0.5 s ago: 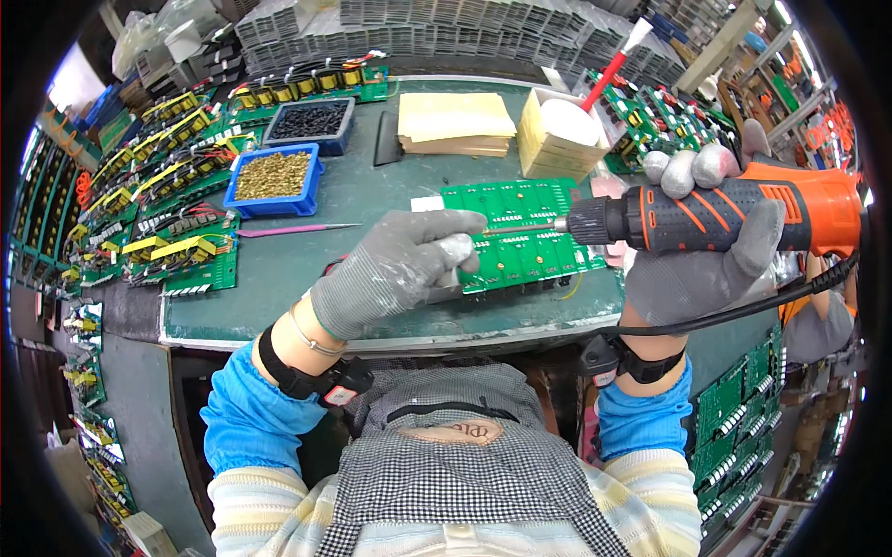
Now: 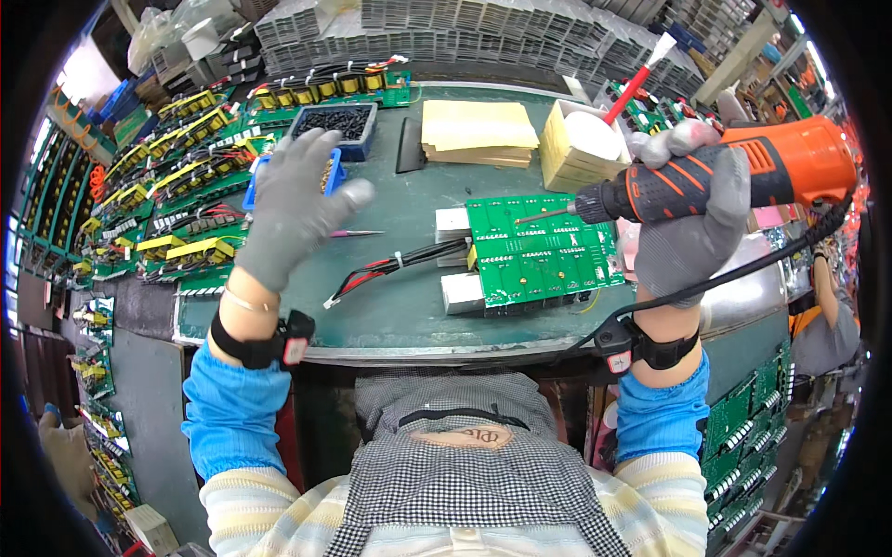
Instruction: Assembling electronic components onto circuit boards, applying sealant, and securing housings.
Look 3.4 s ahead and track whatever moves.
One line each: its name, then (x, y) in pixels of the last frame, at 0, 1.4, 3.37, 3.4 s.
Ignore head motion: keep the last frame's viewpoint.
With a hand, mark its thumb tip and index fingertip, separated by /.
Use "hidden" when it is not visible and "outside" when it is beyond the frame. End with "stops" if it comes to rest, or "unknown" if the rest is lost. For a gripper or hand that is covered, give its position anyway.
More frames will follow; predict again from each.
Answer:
orange and black electric screwdriver: (718, 174) (670, 107) (692, 309) (692, 309)
green circuit board with aluminum heat sinks: (534, 251) (543, 251) (497, 267) (498, 267)
left hand: (358, 187)/(333, 135) (498, 309)/(479, 208) (419, 284)/(427, 279) (432, 304)/(428, 278)
right hand: (734, 167)/(709, 99) (674, 38)/(630, 32) (589, 273)/(595, 266) (596, 274)/(603, 260)

